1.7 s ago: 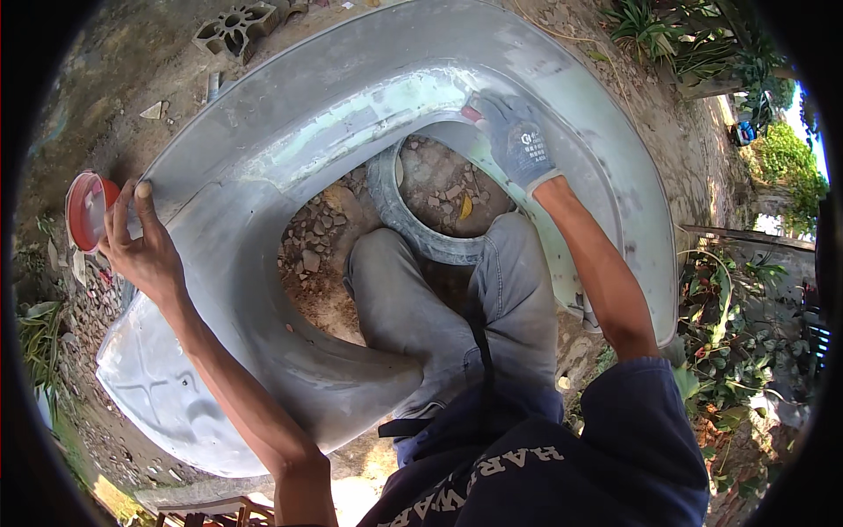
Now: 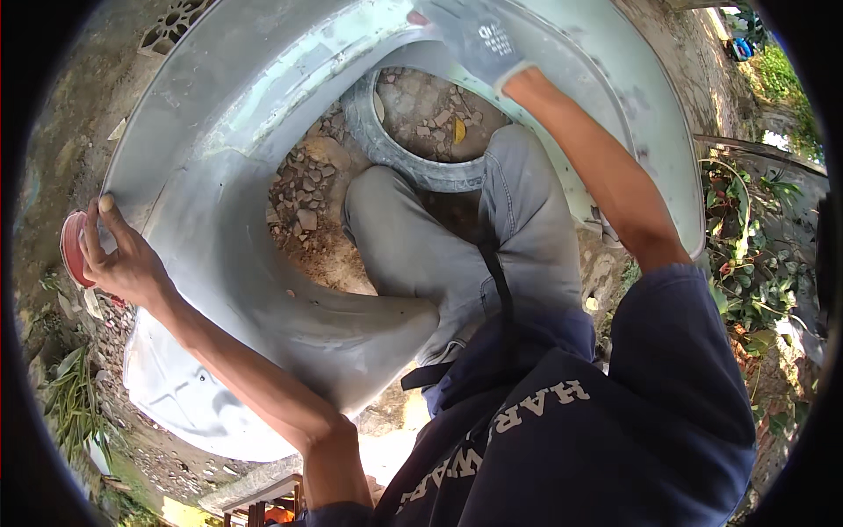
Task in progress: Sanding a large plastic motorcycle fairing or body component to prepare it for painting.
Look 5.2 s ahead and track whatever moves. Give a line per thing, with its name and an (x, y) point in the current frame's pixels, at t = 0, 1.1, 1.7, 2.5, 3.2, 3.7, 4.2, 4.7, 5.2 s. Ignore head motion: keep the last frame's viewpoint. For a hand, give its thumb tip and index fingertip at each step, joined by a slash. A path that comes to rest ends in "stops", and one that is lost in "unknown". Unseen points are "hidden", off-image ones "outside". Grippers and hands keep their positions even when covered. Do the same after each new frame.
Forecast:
small pink-grey sanding block: (418, 17) (428, 12) (424, 22) (443, 37) (388, 34) (346, 23) (262, 98) (247, 127) (248, 113)
left hand: (110, 190)/(100, 193) (123, 183)/(115, 181) (126, 195)/(114, 193) (127, 194)/(118, 193) (128, 193)/(121, 193) (128, 184)/(119, 184) (128, 185)/(119, 187) (131, 183)/(121, 182) (128, 177)/(118, 177)
right hand: (426, 41)/(413, 9) (439, 23)/(430, 1) (432, 36)/(420, 8) (449, 46)/(440, 18) (403, 42)/(401, 18) (343, 36)/(354, 24) (285, 101)/(285, 76) (266, 131)/(270, 112) (253, 122)/(265, 108)

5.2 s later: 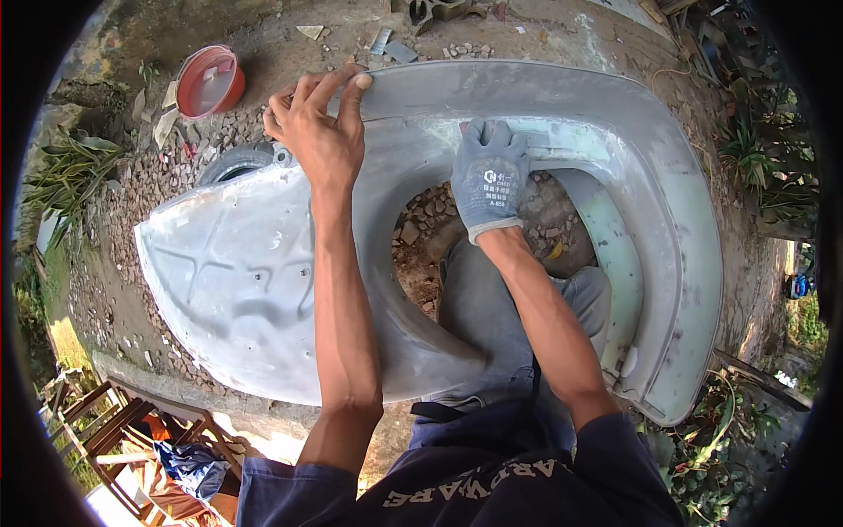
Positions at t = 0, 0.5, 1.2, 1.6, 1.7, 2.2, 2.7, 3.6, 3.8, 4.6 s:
small pink-grey sanding block: (468, 129) (446, 132) (467, 125) (490, 122) (487, 138) (487, 148) (480, 153) (463, 135) (473, 155) (452, 130)
right hand: (467, 139)/(481, 137) (463, 145)/(473, 132) (475, 136)/(487, 133) (491, 137)/(499, 129) (498, 153)/(502, 137) (495, 167)/(484, 145) (495, 173)/(477, 152) (473, 159)/(469, 131) (477, 170)/(477, 142) (469, 163)/(454, 133)

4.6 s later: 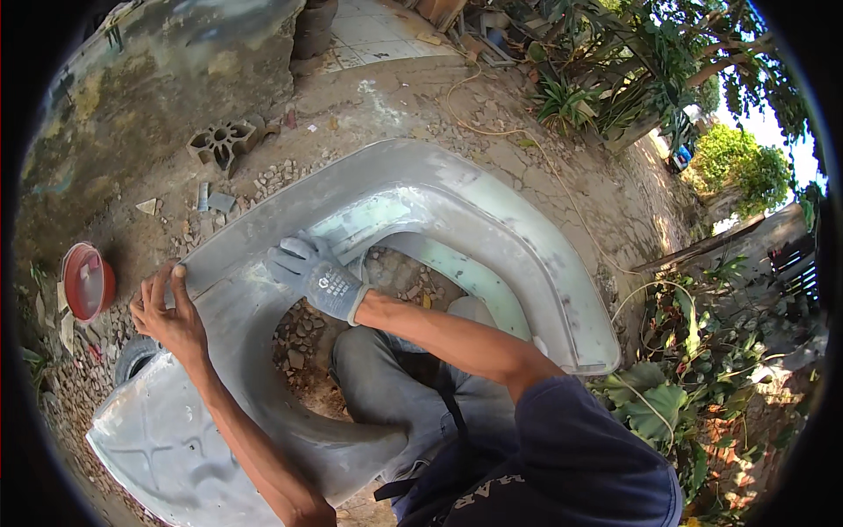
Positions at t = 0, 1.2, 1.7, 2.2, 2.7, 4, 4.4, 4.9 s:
small pink-grey sanding block: (275, 261) (301, 263) (282, 264) (293, 272) (272, 263) (320, 234) (361, 213) (341, 222)
left hand: (178, 269)/(171, 264) (191, 254)/(181, 250) (188, 259)/(180, 254) (190, 257)/(179, 254) (187, 260)/(176, 257) (189, 254)/(180, 251) stops
right hand: (301, 281)/(277, 263) (320, 275)/(296, 260) (310, 278)/(284, 262) (312, 283)/(290, 268) (292, 281)/(274, 263) (336, 248)/(320, 226) (361, 227)/(358, 205) (331, 225)/(338, 218)

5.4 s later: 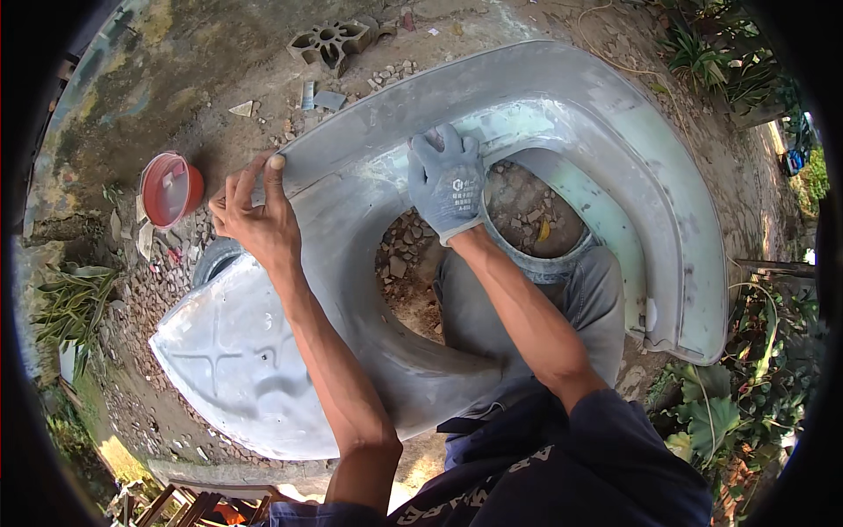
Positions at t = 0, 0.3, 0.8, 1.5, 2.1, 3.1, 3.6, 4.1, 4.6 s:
small pink-grey sanding block: (433, 140) (425, 145) (475, 123) (440, 141) (499, 140) (479, 145) (516, 107) (446, 137) (450, 153)
right hand: (433, 145)/(434, 143) (429, 155)/(434, 148) (449, 144)/(455, 135) (443, 153)/(447, 141) (498, 141)/(501, 133) (478, 152)/(480, 146) (490, 129)/(493, 123) (442, 158)/(447, 133) (458, 168)/(464, 143)

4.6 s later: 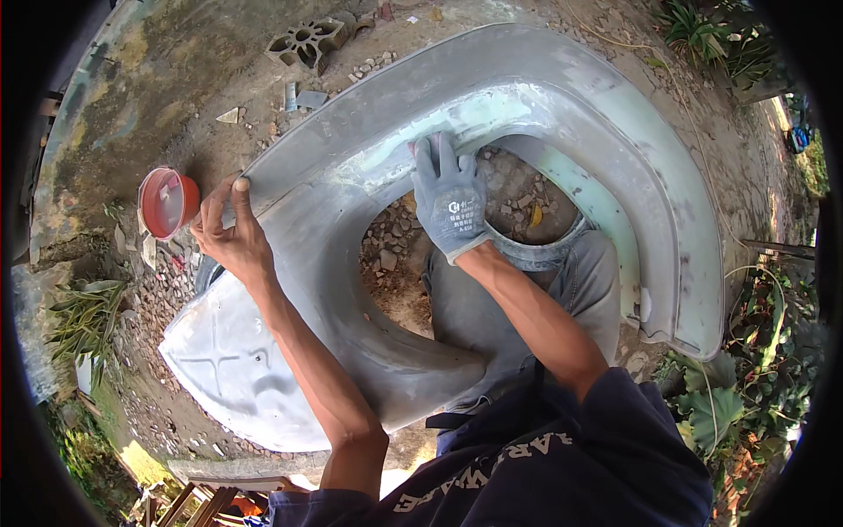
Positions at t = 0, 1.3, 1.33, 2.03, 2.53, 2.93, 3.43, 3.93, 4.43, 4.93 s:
small pink-grey sanding block: (420, 148) (404, 149) (412, 139) (457, 124) (458, 132) (462, 105) (468, 107) (463, 140) (439, 143) (501, 109)
right hand: (430, 162)/(434, 136) (417, 159)/(418, 136) (422, 155)/(423, 132) (457, 142)/(463, 124) (472, 145)/(473, 122) (464, 139)/(468, 120) (473, 131)/(477, 106) (471, 158)/(471, 136) (449, 165)/(449, 148) (498, 126)/(499, 110)

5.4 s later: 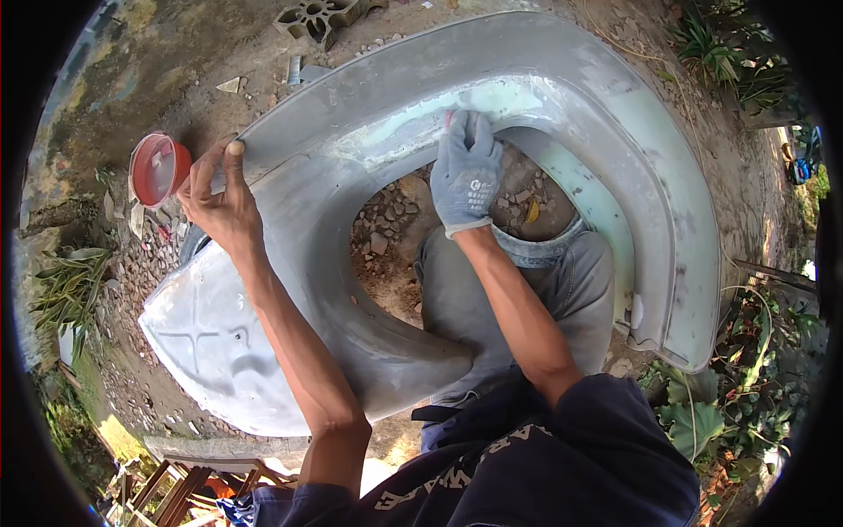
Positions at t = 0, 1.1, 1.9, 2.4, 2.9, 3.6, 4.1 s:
small pink-grey sanding block: (453, 120) (523, 88) (411, 116) (478, 188) (469, 208) (523, 265) (346, 141)
left hand: (243, 141)/(233, 141) (237, 143)/(229, 145) (239, 144)/(231, 143) (249, 135)/(240, 134) (252, 141)/(242, 141) (276, 148)/(273, 158) (293, 165)/(283, 161)
right hand: (449, 140)/(461, 111) (512, 102)/(521, 86) (414, 136)/(412, 105) (483, 203)/(493, 180) (479, 211)/(468, 200) (532, 269)/(525, 249) (357, 129)/(351, 119)

